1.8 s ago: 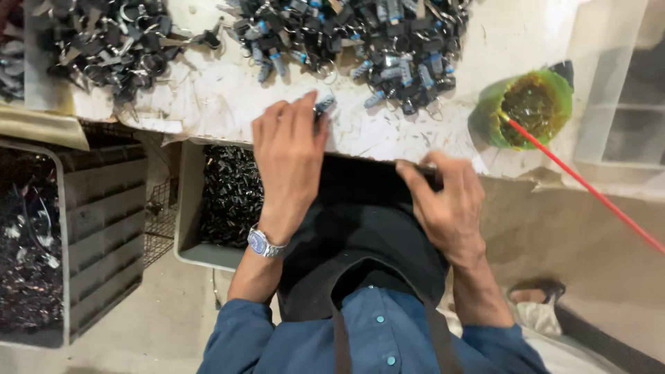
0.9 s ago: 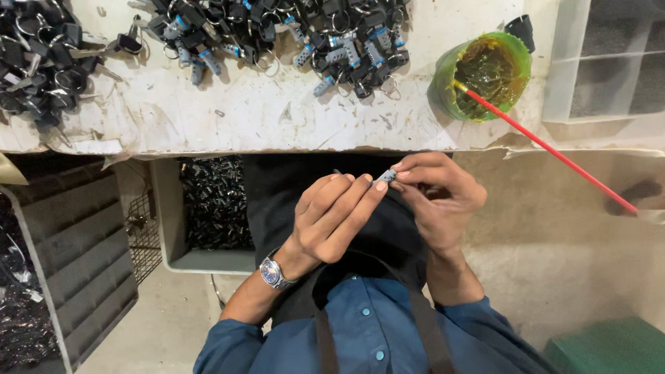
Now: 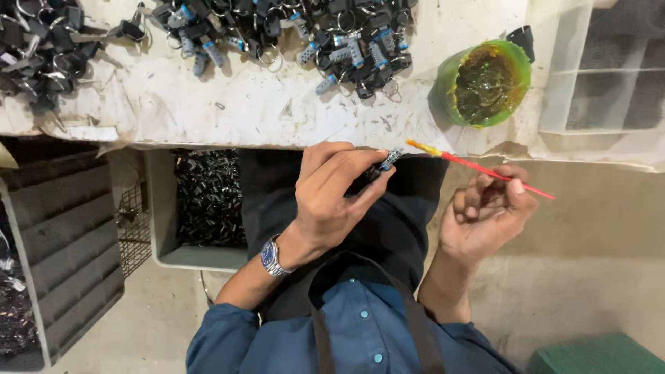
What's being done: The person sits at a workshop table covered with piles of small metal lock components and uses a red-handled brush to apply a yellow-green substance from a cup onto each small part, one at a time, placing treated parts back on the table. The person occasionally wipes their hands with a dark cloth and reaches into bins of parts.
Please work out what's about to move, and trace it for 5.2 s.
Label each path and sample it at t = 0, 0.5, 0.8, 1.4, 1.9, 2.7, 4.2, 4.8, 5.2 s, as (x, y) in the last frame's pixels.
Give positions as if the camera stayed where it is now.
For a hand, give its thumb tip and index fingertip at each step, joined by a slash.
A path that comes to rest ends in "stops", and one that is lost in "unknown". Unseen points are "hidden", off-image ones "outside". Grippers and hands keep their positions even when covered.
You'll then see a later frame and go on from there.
red-handled brush: (480, 169) (509, 174) (510, 129) (536, 146) (536, 146) (536, 146) (513, 183) (536, 153) (538, 148)
grey lock cylinder with key: (389, 161) (370, 166) hidden hidden hidden hidden hidden hidden hidden
grey lock cylinder with key: (213, 53) (213, 53) (213, 53) (180, 86) (305, 121) (380, 165) (382, 149) hidden hidden
left hand: (386, 170)/(379, 154) (361, 178)/(350, 166) (248, 154)/(215, 137) (189, 94)/(172, 89) (305, 136)/(313, 108) (375, 179)/(370, 158) (375, 163)/(368, 140) (252, 179)/(225, 155) (325, 96)/(312, 86)
right hand: (521, 185)/(505, 175) (545, 190)/(528, 179) (518, 153)/(506, 141) (364, 169)/(379, 131) (365, 166)/(372, 129) (396, 166)/(401, 161) (544, 194)/(514, 181) (514, 155)/(507, 146) (367, 141)/(380, 103)

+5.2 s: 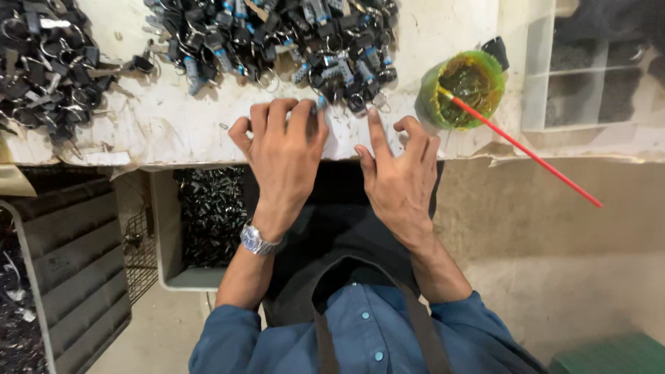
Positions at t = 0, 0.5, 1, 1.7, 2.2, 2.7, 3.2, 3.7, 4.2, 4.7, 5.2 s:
red-handled brush: (519, 146) (519, 146) (519, 146) (521, 156) (480, 185) (546, 162) (523, 138) stops
grey lock cylinder with key: (321, 102) (340, 165) (363, 181) (381, 172) (374, 170) (334, 172) hidden hidden hidden hidden hidden
grey lock cylinder with key: hidden hidden hidden hidden hidden hidden hidden (270, 162) (297, 162) (361, 164) (368, 164)
left hand: (320, 112)/(308, 104) (330, 162)/(344, 153) (349, 176)/(365, 177) (376, 188)/(380, 158) (375, 180)/(367, 156) (331, 183)/(321, 164) (335, 87)/(350, 65) (290, 172)/(270, 147) (309, 173)/(294, 156) (360, 176)/(350, 157) (362, 179)/(360, 164)
right hand: (362, 150)/(371, 115) (385, 172)/(389, 165) (377, 180)/(385, 174) (549, 174)/(537, 158) (529, 193)/(505, 189) (581, 192)/(554, 169) (415, 166)/(413, 163) (356, 150)/(357, 133) (369, 141)/(365, 133) (377, 168)/(382, 160) (377, 171)/(386, 162)

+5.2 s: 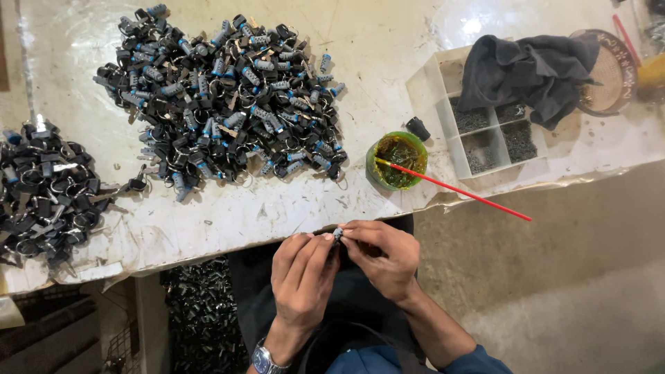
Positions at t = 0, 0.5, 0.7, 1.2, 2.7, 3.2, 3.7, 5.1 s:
red-handled brush: (453, 189) (453, 189) (451, 199) (430, 233) (451, 172) stops
dark cloth: (525, 75) (525, 75) (525, 75) (525, 75) (531, 62) (340, 255) (421, 120) (301, 267)
left hand: (334, 249)/(328, 236) (336, 254)/(329, 241) (335, 250)/(328, 232) (337, 246)/(327, 228) (281, 237)/(278, 218) (318, 249)/(361, 202) (291, 308)/(323, 205) (261, 201)/(221, 172)
right hand: (347, 239)/(352, 231) (393, 224)/(390, 216) (460, 210)/(451, 199) (468, 230)/(448, 232) (562, 35)/(579, 12) (343, 350)/(337, 314) (337, 153)/(338, 127) (339, 367)/outside

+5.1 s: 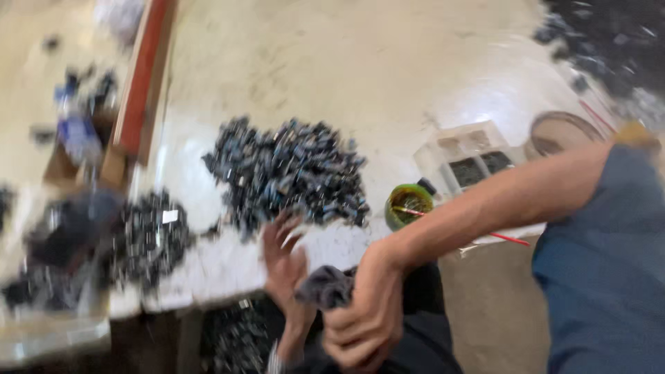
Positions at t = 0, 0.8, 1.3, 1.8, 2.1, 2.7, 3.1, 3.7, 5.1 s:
red-handled brush: (462, 224) (462, 224) (462, 224) (462, 224) (462, 224) (462, 224) (459, 236) (446, 272) hidden
grey lock cylinder with key: hidden hidden (303, 237) (289, 245) (330, 256) (362, 267) (360, 266) (360, 263) hidden
left hand: (299, 255)/(271, 229) (320, 210)/(320, 190) (302, 249)/(300, 236) (291, 248)/(281, 240) (332, 263)/(329, 246) (361, 272)/(352, 257) (363, 273)/(353, 258) (365, 271)/(353, 257) (437, 240)/(445, 221)
right hand: (355, 360)/outside (403, 325)/(385, 313) (375, 273)/(373, 256) (358, 278)/(351, 258) (369, 269)/(368, 259) (373, 273)/(377, 266) (474, 239)/(468, 232) (484, 271)/(467, 273) (323, 247)/(329, 234)

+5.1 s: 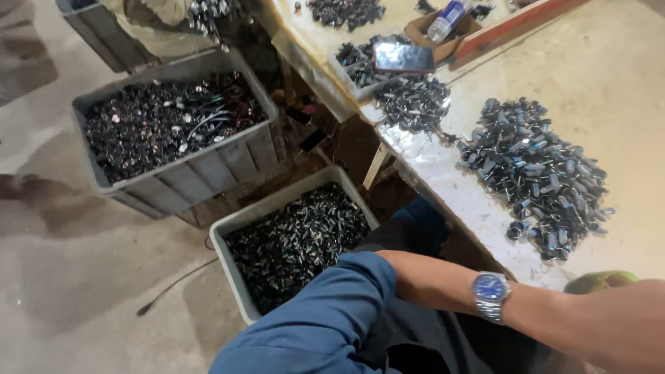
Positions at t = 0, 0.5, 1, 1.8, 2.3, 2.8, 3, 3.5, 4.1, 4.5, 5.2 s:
red-handled brush: hidden (658, 364) (658, 364) (658, 364) (658, 364) (658, 364) (658, 364) (658, 364) (658, 364) (654, 366) outside
grey lock cylinder with key: hidden hidden hidden hidden (444, 232) (477, 246) (502, 256) (528, 271) (529, 284) (530, 271) (551, 272)
left hand: (643, 352)/outside outside (542, 271)/(544, 260) (494, 217)/(500, 206) (459, 234)/(464, 224) (474, 251)/(487, 237) (495, 262)/(509, 249) (520, 277)/(533, 262) (522, 286)/(540, 270) (526, 280)/(537, 266) (544, 281)/(556, 262)

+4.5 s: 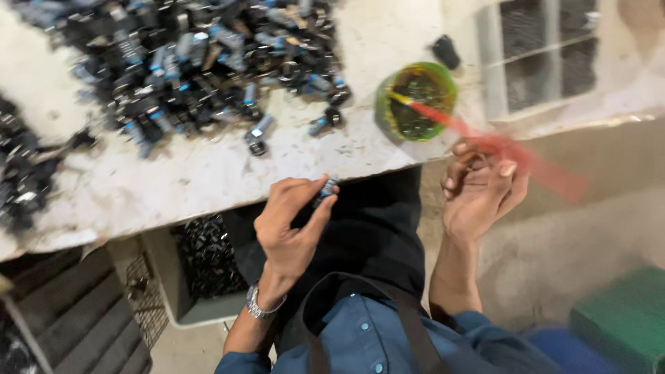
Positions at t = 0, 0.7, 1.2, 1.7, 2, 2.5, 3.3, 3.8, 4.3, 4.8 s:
red-handled brush: (486, 145) (480, 166) (491, 143) (491, 143) (491, 143) (491, 143) (491, 143) (500, 157) (455, 184) (485, 135)
grey lock cylinder with key: (326, 190) (338, 179) hidden hidden hidden hidden hidden hidden hidden hidden
grey lock cylinder with key: (259, 133) (259, 133) (259, 133) (263, 180) (284, 191) (310, 191) (351, 200) (336, 195) (347, 194) hidden
left hand: (334, 198)/(324, 179) (344, 191)/(329, 171) (226, 234)/(218, 216) (273, 177)/(254, 172) (289, 198)/(272, 185) (313, 201)/(299, 182) (342, 214)/(337, 202) (336, 207)/(325, 190) (350, 204)/(336, 190) (262, 224)/(251, 211)
right hand: (507, 166)/(498, 144) (522, 176)/(495, 168) (399, 177)/(401, 170) (349, 193)/(353, 160) (349, 191)/(352, 163) (351, 190)/(352, 172) (360, 202)/(367, 195) (528, 162)/(510, 144) (503, 186)/(476, 185) (458, 158)/(448, 154)

